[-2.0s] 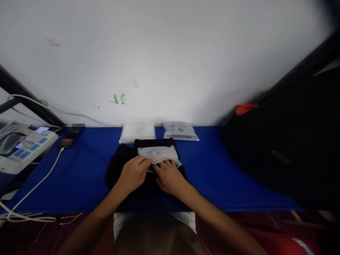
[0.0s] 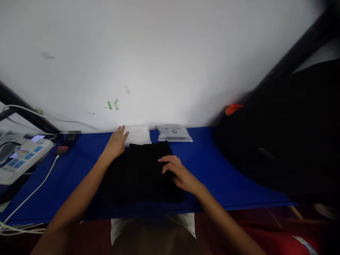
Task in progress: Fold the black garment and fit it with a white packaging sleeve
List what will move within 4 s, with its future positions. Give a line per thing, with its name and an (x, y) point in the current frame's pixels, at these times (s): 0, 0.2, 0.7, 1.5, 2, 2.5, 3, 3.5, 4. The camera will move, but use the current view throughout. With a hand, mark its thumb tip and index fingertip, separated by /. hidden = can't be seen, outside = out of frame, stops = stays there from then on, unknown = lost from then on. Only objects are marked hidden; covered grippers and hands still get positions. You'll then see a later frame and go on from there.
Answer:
black garment: (148, 170) (149, 176) (147, 172) (144, 174) (142, 175) (142, 175) (141, 174) (139, 173) (137, 174)
left hand: (124, 143)/(131, 134) (150, 167)/(153, 146) (140, 167)/(142, 147) (119, 162)/(120, 149) (123, 161)/(122, 155) (126, 155)/(128, 153) (126, 152)/(125, 151) (131, 169)/(129, 170) (134, 170)/(134, 165)
right hand: (175, 177)/(164, 175) (175, 178)/(161, 175) (176, 171)/(161, 163) (179, 166)/(169, 165) (167, 172)/(161, 165) (165, 157)/(167, 157) (162, 149)/(160, 144) (159, 166)/(161, 167) (154, 177)/(154, 177)

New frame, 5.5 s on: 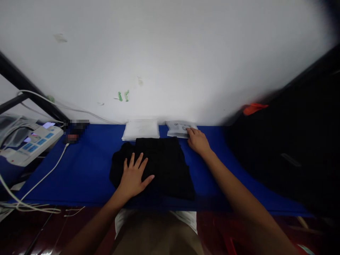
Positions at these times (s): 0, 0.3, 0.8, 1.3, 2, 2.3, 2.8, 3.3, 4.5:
white translucent packaging sleeve: (182, 129) (180, 125) (149, 149) (151, 150) (152, 150) (157, 149) (155, 151) (155, 154) (153, 146)
left hand: (152, 175)/(147, 159) (152, 175)/(147, 159) (150, 168)/(152, 162) (154, 163)/(157, 162) (150, 160)/(153, 160) (134, 153)/(135, 152) (146, 159)/(142, 151) (144, 157)/(143, 155) (145, 156)/(147, 154)
right hand: (190, 139)/(187, 129) (190, 132)/(189, 125) (159, 158)/(153, 152) (170, 165)/(166, 164) (172, 163)/(165, 163) (183, 156)/(179, 155) (179, 161)/(174, 159) (173, 169)/(168, 165) (159, 166)/(153, 158)

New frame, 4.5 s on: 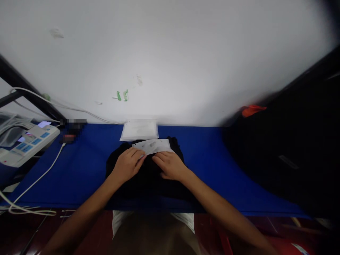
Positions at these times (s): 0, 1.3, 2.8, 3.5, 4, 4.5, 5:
black garment: (149, 176) (152, 169) (155, 175) (154, 171) stops
white translucent packaging sleeve: (152, 147) (128, 129) (142, 131) stops
left hand: (144, 157)/(146, 155) (115, 130)/(118, 126) (160, 172)/(161, 146) (134, 168)/(145, 147) (121, 155)/(119, 153) (143, 166)/(146, 158) (139, 164)/(142, 157)
right hand: (158, 167)/(152, 159) (177, 168)/(170, 159) (174, 172)/(162, 164) (179, 167)/(170, 165) (179, 164)/(172, 159) (183, 159)/(177, 157) (174, 167)/(172, 156)

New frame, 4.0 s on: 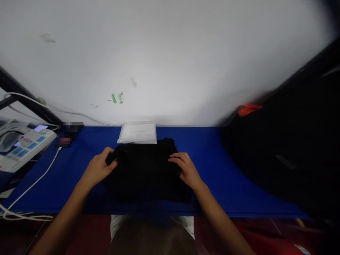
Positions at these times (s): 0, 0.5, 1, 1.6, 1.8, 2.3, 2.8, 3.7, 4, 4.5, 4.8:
left hand: (117, 158)/(115, 155) (139, 168)/(141, 160) (135, 166)/(138, 159) (133, 146)/(131, 148) (131, 142)/(129, 143) (123, 146)/(121, 141) (134, 162)/(130, 155) (125, 162)/(125, 162) (125, 185)/(127, 178) (142, 184)/(140, 152) (142, 182)/(141, 154)
right hand: (175, 165)/(168, 161) (179, 161)/(173, 158) (171, 169)/(168, 158) (173, 151)/(175, 155) (173, 146)/(176, 149) (161, 164)/(161, 158) (160, 165)/(162, 158) (167, 165)/(167, 164) (170, 189)/(174, 187) (152, 182)/(158, 164) (169, 185)/(166, 168)

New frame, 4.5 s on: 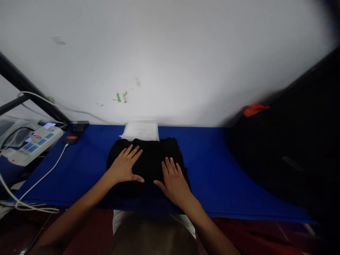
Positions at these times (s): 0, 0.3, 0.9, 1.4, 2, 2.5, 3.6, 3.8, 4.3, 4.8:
left hand: (144, 182)/(143, 151) (145, 180)/(144, 152) (152, 175)/(149, 147) (151, 177)/(146, 153) (155, 172)/(150, 154) (155, 152)/(149, 147) (152, 150)/(149, 146) stops
right hand: (155, 180)/(161, 163) (171, 184)/(168, 166) (190, 185)/(175, 171) (175, 170)/(173, 160) (156, 167)/(162, 154) (160, 157)/(162, 145) (162, 149)/(165, 139) stops

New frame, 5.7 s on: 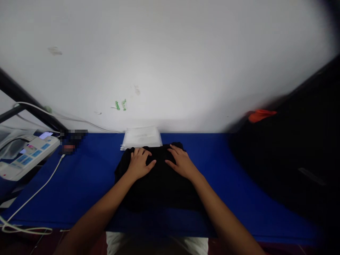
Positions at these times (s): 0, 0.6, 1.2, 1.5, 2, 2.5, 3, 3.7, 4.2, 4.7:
left hand: (154, 161)/(151, 156) (154, 161)/(152, 156) (134, 209)/(135, 196) (131, 177)/(134, 174) (144, 152)/(145, 146) (133, 171)/(133, 167) (122, 165)/(123, 166) (125, 172)/(120, 164) (117, 168)/(110, 166) (111, 153)/(106, 148)
right hand: (166, 160)/(167, 149) (167, 162)/(167, 151) (187, 205)/(180, 186) (187, 175)/(183, 173) (177, 149)/(173, 146) (192, 182)/(188, 180) (188, 182)/(186, 177) (189, 179)/(187, 176) (199, 173)/(200, 166) (201, 172)/(201, 168)

